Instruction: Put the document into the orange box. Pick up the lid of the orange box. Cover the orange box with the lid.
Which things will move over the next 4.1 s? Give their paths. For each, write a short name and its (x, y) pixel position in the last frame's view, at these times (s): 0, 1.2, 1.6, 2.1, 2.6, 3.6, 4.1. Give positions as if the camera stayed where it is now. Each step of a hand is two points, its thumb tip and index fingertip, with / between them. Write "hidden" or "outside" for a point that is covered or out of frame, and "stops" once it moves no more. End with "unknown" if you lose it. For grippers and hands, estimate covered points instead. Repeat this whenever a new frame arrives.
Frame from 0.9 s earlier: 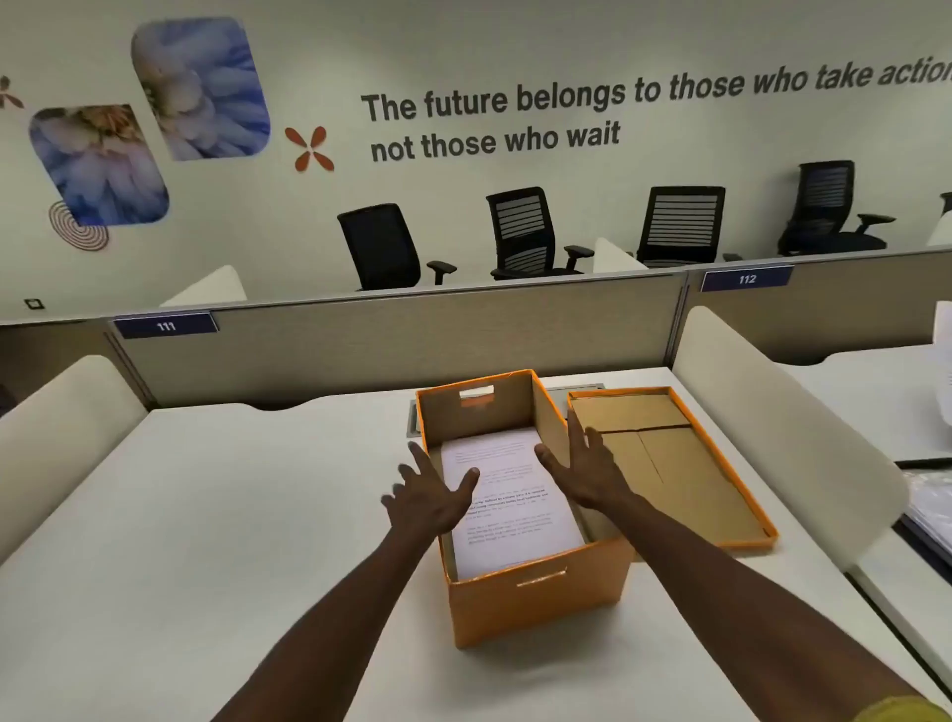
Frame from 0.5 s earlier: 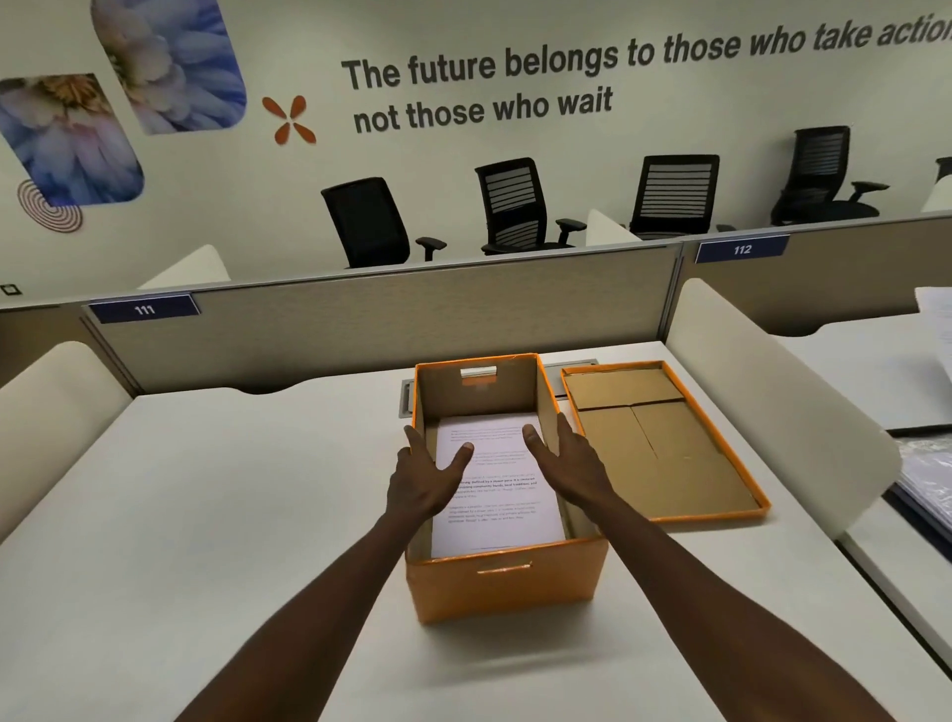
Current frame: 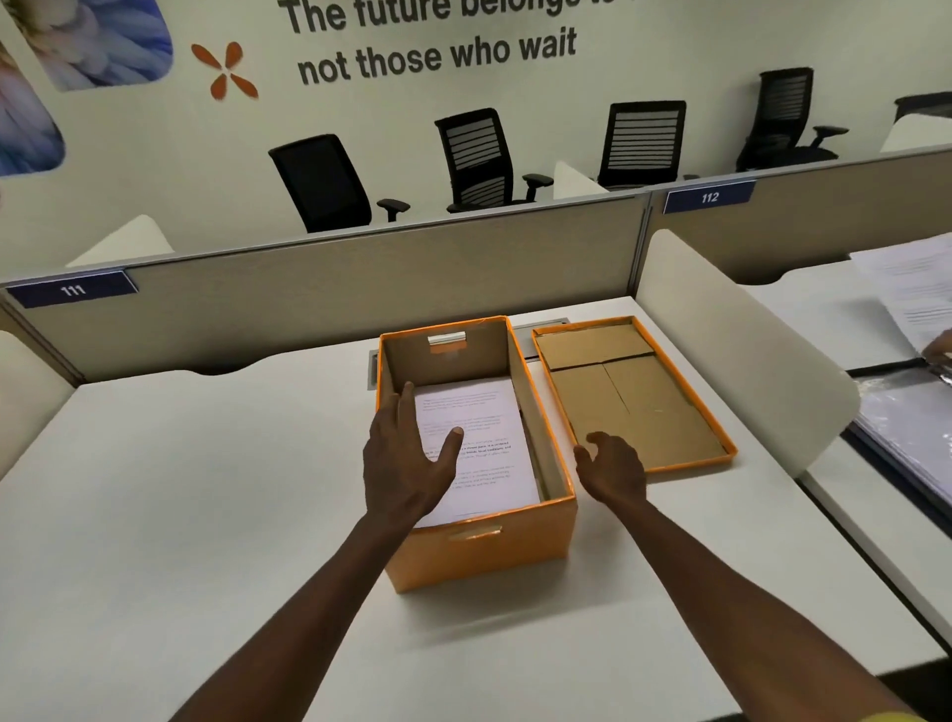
orange box lid: (629, 396) (613, 398) (647, 363) (666, 314) (585, 241) (463, 417) (461, 411)
left hand: (461, 428)/(410, 387) (612, 423)/(599, 426) (656, 441)/(631, 396) (650, 411)/(627, 352) (516, 344)/(462, 284) (403, 457)/(373, 427) (406, 440)/(381, 415)
right hand: (577, 450)/(589, 443) (655, 471)/(655, 458) (621, 360)/(647, 343) (672, 340)/(700, 311) (688, 301)/(751, 230) (542, 402)/(542, 384) (538, 408)/(537, 388)

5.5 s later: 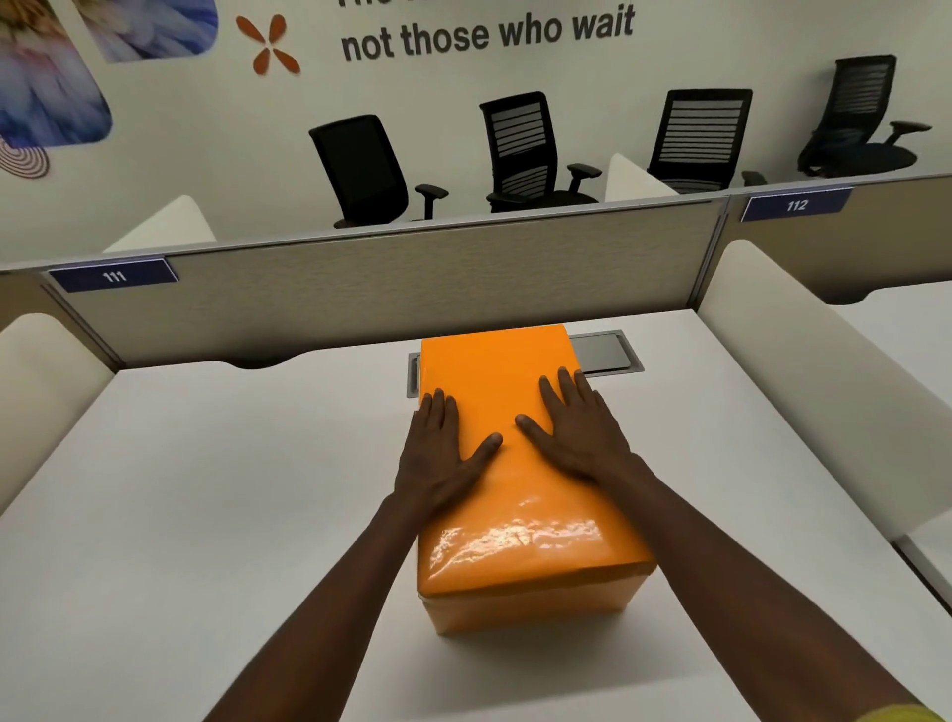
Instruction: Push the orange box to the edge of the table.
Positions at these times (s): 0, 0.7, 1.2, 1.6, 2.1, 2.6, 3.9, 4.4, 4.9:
orange cardboard box: (527, 543) (526, 539) (519, 539) (524, 539) (517, 537) (399, 533) (68, 506) (59, 505) (28, 517)
orange box lid: (516, 451) (516, 447) (511, 447) (512, 449) (501, 449) (369, 441) (46, 423) (42, 423) (24, 430)
left hand: (495, 436)/(444, 393) (480, 428)/(440, 390) (490, 559)/(449, 485) (492, 602)/(431, 510) (467, 606)/(412, 516) (337, 597)/(271, 517) outside outside outside
right hand: (523, 419)/(548, 377) (539, 402)/(567, 361) (553, 528)/(581, 456) (588, 592)/(620, 497) (575, 591)/(604, 498) (456, 572)/(480, 475) (91, 532)/(129, 451) (102, 458)/(160, 437) (56, 487)/(123, 451)

